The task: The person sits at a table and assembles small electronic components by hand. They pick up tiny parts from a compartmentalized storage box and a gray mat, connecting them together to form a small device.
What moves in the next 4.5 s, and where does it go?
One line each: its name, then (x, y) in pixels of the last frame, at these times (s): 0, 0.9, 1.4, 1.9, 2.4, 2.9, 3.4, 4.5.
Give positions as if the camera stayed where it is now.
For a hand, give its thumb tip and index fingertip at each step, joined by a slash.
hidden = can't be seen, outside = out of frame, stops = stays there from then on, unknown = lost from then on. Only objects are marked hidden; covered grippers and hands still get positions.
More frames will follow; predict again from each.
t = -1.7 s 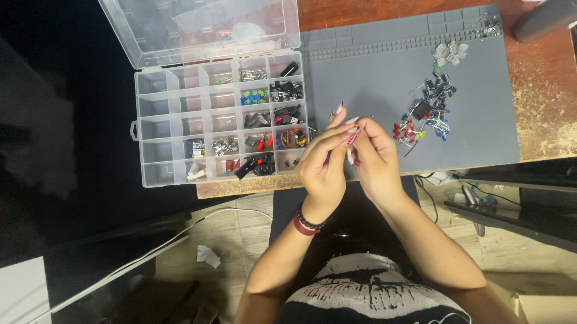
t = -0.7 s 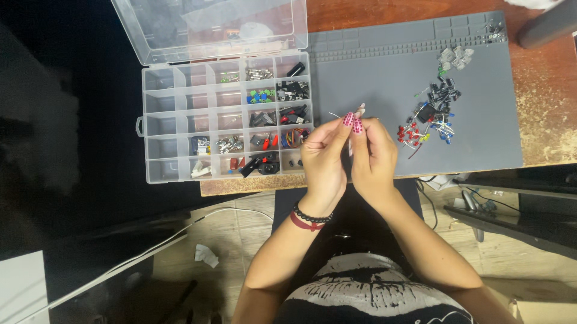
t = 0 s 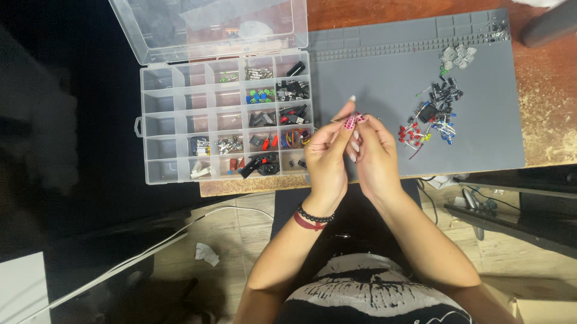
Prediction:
small component with thin wire leads: (354, 118) (345, 117) (349, 116) (355, 116) (324, 104) (233, 108) (227, 118) hidden
left hand: (354, 126)/(353, 121) (349, 121)/(351, 119) (347, 117)/(351, 124) (341, 122)/(344, 121) (319, 116)/(319, 106) (230, 117)/(228, 115) (225, 121)/(227, 117) (246, 120)/(244, 113)
right hand: (358, 124)/(348, 137) (353, 124)/(343, 132) (356, 121)/(348, 128) (363, 118)/(354, 123) (343, 124)/(335, 134) (334, 131)/(331, 141) (343, 129)/(340, 139) (321, 136)/(325, 123)

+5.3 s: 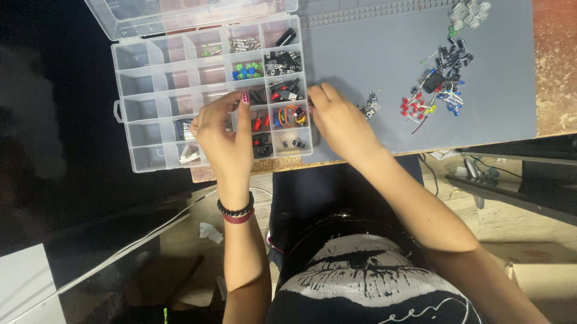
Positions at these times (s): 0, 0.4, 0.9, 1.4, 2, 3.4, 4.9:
tiny electronic component: hidden hidden hidden hidden (322, 83) (355, 72) (372, 43)
left hand: (243, 100)/(242, 95) (240, 100)/(239, 95) (242, 100)/(242, 95) (245, 99)/(244, 94) (261, 94)/(260, 82) (349, 87)/(345, 79) (364, 53)/(363, 71)
right hand: (316, 111)/(312, 96) (316, 110)/(313, 101) (315, 109)/(315, 103) (315, 105)/(315, 98) (324, 88)/(325, 81) (362, 72)/(362, 91) (380, 51)/(361, 75)

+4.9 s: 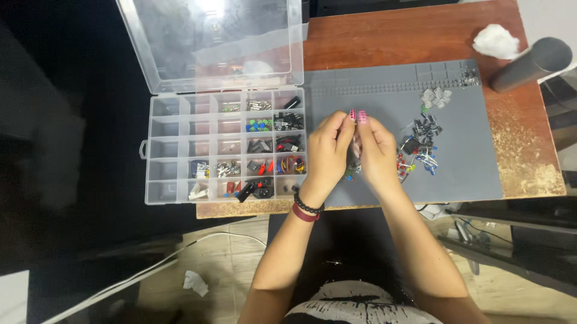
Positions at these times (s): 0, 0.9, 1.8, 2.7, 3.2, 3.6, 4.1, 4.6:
tiny electronic component: (357, 112) (352, 119) (348, 126) (346, 117) (342, 123) (334, 127) (345, 141) (269, 107)
left hand: (350, 118)/(350, 131) (353, 128)/(352, 117) (352, 133)/(346, 125) (339, 120)/(348, 115) (340, 129)/(343, 130) (332, 131)/(335, 142) (342, 144)/(344, 137) (267, 112)/(268, 110)
right hand: (364, 117)/(349, 134) (355, 123)/(356, 119) (343, 132)/(347, 122) (350, 117)/(354, 114) (347, 120)/(352, 128) (343, 133)/(343, 134) (352, 125)/(344, 151) (387, 140)/(378, 163)

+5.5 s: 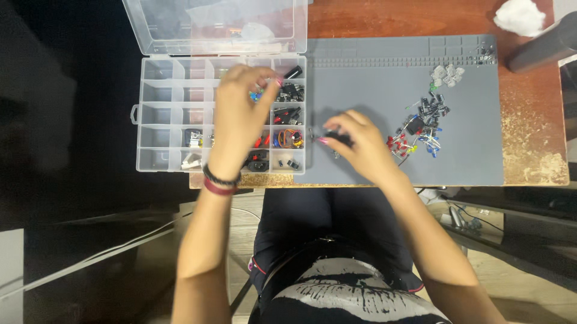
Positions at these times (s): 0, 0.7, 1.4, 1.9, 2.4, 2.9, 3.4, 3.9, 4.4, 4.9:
tiny wire-lead component: hidden hidden (324, 113) (358, 96) (355, 98) (370, 108) (367, 104) (371, 104) (361, 113) (355, 118)
left hand: (276, 82)/(276, 77) (286, 121)/(288, 115) (297, 124)/(297, 114) (346, 114)/(347, 101) (352, 106)/(350, 115) (360, 116)/(364, 106) (359, 111)/(365, 117) (351, 112)/(358, 112) (360, 118)/(362, 108) (356, 123)/(348, 116)
right hand: (325, 141)/(326, 128) (315, 139)/(315, 131) (328, 113)/(330, 111) (362, 99)/(358, 108) (360, 103)/(357, 110) (379, 100)/(366, 124) (375, 107)/(366, 125) (381, 111)/(374, 107) (362, 121)/(362, 115) (362, 124)/(362, 109)

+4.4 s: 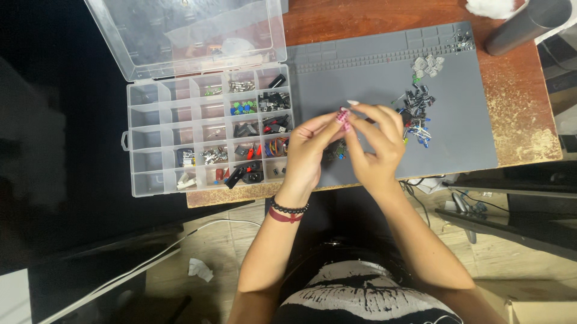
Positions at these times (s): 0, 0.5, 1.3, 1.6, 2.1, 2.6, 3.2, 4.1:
tiny wire-lead component: (345, 113) (340, 119) (329, 115) (339, 118) (323, 119) (312, 118) (245, 71) hidden
left hand: (345, 119)/(346, 108) (342, 124)/(333, 117) (324, 122)/(332, 118) (332, 125)/(329, 117) (317, 124)/(320, 115) (306, 121)/(303, 112) (243, 70)/(236, 78) (285, 128)/(287, 129)
right hand: (347, 121)/(346, 116) (348, 124)/(346, 110) (333, 121)/(330, 113) (350, 115)/(346, 117) (333, 120)/(330, 118) (321, 134)/(323, 122) (375, 133)/(375, 124) (307, 145)/(318, 133)

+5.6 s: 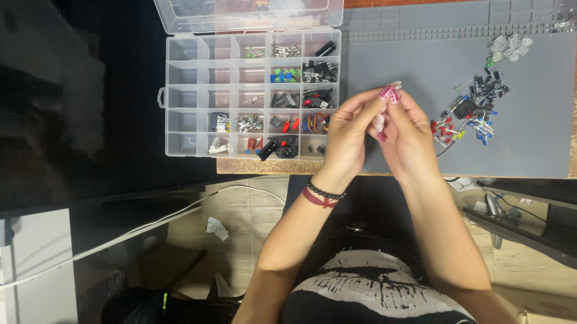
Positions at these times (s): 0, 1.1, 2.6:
tiny metal component: (393, 88) hidden (399, 104)
left hand: (395, 104)/(395, 89) (379, 92)/(386, 82) (391, 112)/(392, 117)
right hand: (391, 95)/(375, 94) (405, 104)/(393, 106) (405, 108)/(394, 120)

